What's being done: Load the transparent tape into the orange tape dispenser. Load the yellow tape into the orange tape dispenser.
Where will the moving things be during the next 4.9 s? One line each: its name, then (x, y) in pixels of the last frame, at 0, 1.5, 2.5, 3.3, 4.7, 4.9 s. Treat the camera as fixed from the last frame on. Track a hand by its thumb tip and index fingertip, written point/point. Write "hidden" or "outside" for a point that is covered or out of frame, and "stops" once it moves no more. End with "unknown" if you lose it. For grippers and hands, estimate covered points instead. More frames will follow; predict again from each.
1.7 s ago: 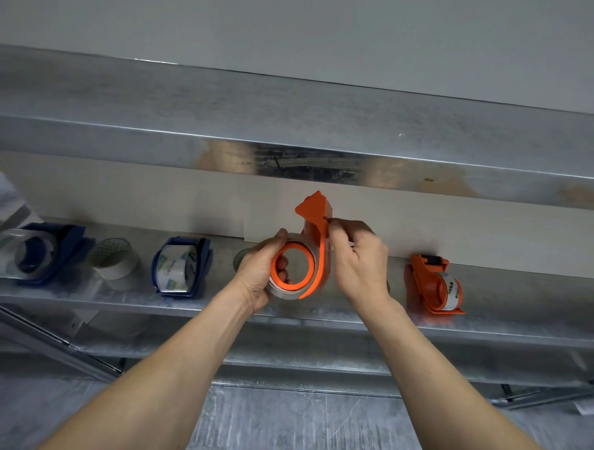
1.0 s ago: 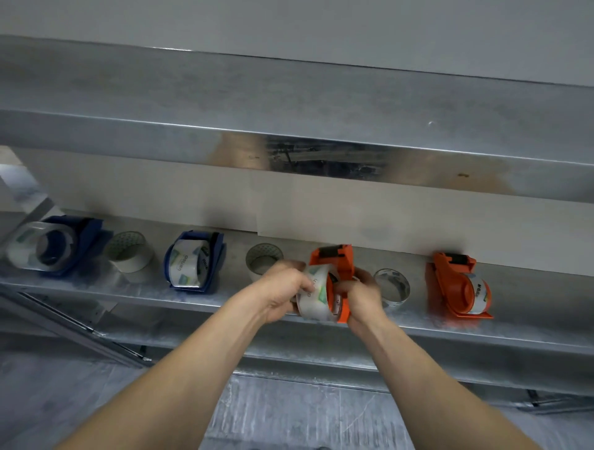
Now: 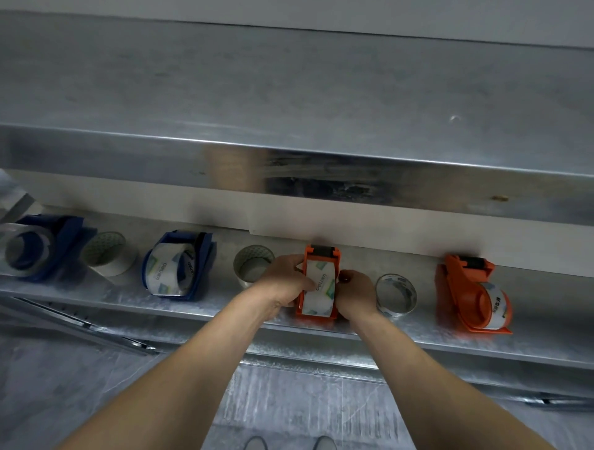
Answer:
left hand: (312, 289)/(323, 272) (323, 260)/(318, 245) unknown
right hand: (332, 283)/(330, 292) (405, 270)/(366, 273) unknown

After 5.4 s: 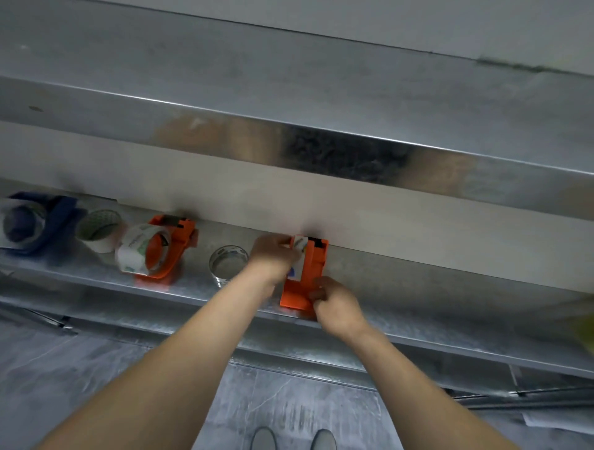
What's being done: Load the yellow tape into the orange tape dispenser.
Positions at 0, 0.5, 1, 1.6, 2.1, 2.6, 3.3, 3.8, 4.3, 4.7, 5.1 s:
used-up white printed tape roll: (297, 259) (296, 261) (310, 256) (365, 281) hidden hidden (365, 287) stops
left hand: (298, 254)/(303, 249) (306, 236)/(301, 246) (291, 226)/(295, 241) (293, 232)/(292, 243) (293, 235)/(293, 248) (289, 226)/(287, 235) (342, 245)/(344, 253) outside outside outside outside
right hand: (319, 299)/(310, 284) (313, 265)/(309, 261) (306, 263)/(316, 272) (364, 299)/(354, 296) (326, 276)/(333, 260) (328, 264)/(336, 253) (410, 300)/(414, 281) outside outside outside outside

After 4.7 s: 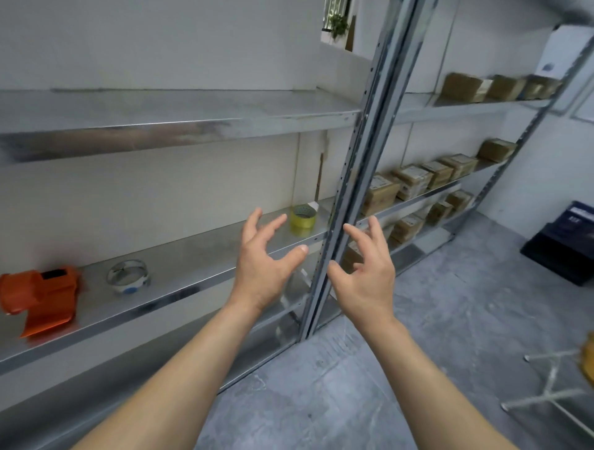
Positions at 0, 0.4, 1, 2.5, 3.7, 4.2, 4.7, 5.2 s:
yellow tape roll: (303, 219) (303, 219) (303, 219) (279, 224) (164, 233) (98, 248) (81, 253) (85, 270)
left hand: (307, 247)/(286, 212) (308, 233)/(284, 203) (312, 193)/(305, 190) (281, 207)/(272, 208) (168, 243)/(167, 226) (20, 287)/(9, 262) outside outside
right hand: (330, 261)/(345, 223) (339, 239)/(340, 216) (325, 207)/(319, 198) (285, 216)/(283, 216) (168, 219)/(167, 224) (102, 240)/(91, 235) (85, 242)/(73, 236) (76, 265)/(64, 259)

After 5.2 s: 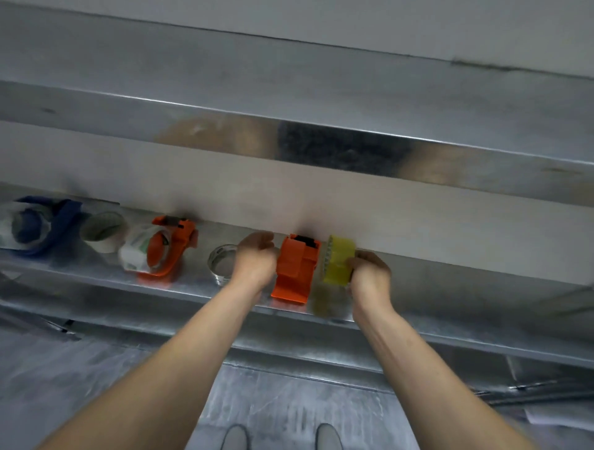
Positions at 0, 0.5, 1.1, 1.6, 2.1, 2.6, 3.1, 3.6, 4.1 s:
orange tape dispenser: (296, 269) (296, 270) (294, 272) (294, 270) (299, 268) (296, 270) (296, 268) (296, 267) (317, 259)
yellow tape roll: (338, 261) (320, 276) (298, 264) (288, 256) (292, 270) (291, 272) (291, 269) (291, 269) (283, 260)
left hand: (273, 252)/(273, 236) (275, 249)/(283, 236) (278, 256)/(292, 243) (290, 246)/(289, 246) (287, 273)/(288, 267) (288, 243)/(280, 271) (291, 259)/(294, 264) (291, 247)/(294, 262) (276, 238)/(286, 243)
right hand: (346, 266)/(341, 255) (335, 280)/(336, 266) (315, 267)/(311, 254) (302, 258)/(292, 239) (319, 279)/(313, 282) (309, 267)/(297, 273) (292, 261)/(290, 279) (293, 250)/(295, 274) (319, 256)/(298, 250)

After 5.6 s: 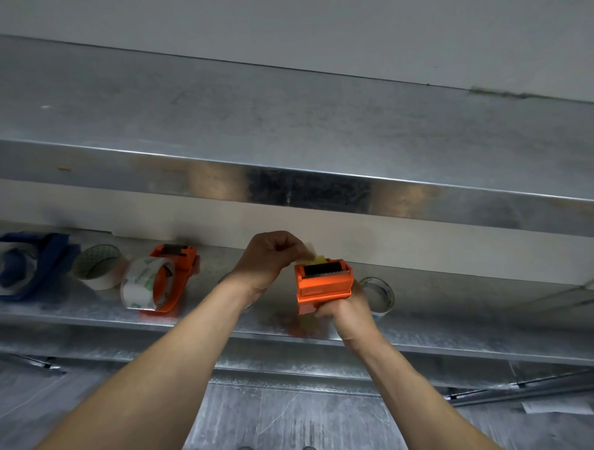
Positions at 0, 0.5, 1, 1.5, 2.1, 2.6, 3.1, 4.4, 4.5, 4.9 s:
orange tape dispenser: (323, 284) (324, 290) (323, 293) (314, 299) (312, 295) (317, 298) (318, 291) (313, 296) (315, 296) (317, 278)
left hand: (303, 249)/(310, 255) (303, 253)/(307, 259) (304, 255)/(309, 258) (308, 263)/(311, 265) (308, 247)/(311, 252) (303, 236)/(308, 242) (302, 231)/(308, 235) (317, 251)/(323, 251) (320, 263)/(324, 263) (322, 269)/(326, 263)
right hand: (316, 318)/(318, 292) (317, 324)/(315, 296) (319, 327)/(317, 297) (313, 326)/(313, 296) (315, 326)/(311, 294) (317, 330)/(315, 301) (312, 323)/(316, 303) (312, 319)/(311, 313) (313, 318)/(311, 312) (325, 285)/(311, 275)

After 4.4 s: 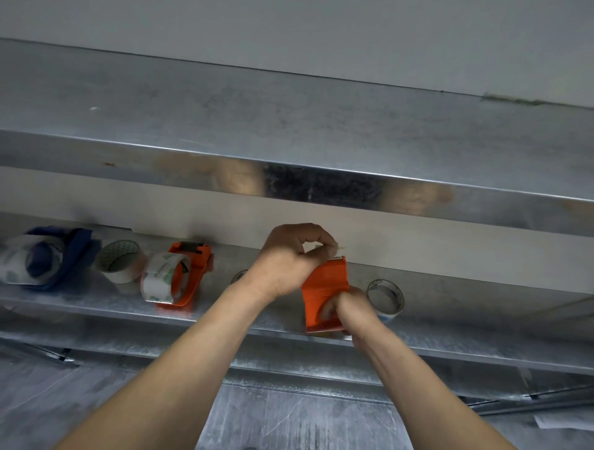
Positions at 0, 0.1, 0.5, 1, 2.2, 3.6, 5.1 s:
orange tape dispenser: (326, 294) (327, 294) (331, 276) (332, 277) (336, 261) (319, 291) (317, 297)
yellow tape roll: hidden hidden hidden hidden (318, 281) (315, 299) (318, 304)
left hand: (331, 249)/(337, 249) (334, 261)/(337, 261) (335, 267)/(340, 261) (333, 269)/(340, 264) (316, 279)/(315, 267) (309, 298)/(306, 279) (316, 309)/(321, 300)
right hand: (324, 316)/(323, 310) (325, 316)/(324, 309) (337, 283)/(325, 273) (340, 250)/(322, 262) (365, 240)/(366, 234) (329, 291)/(320, 280) (328, 296)/(321, 304)

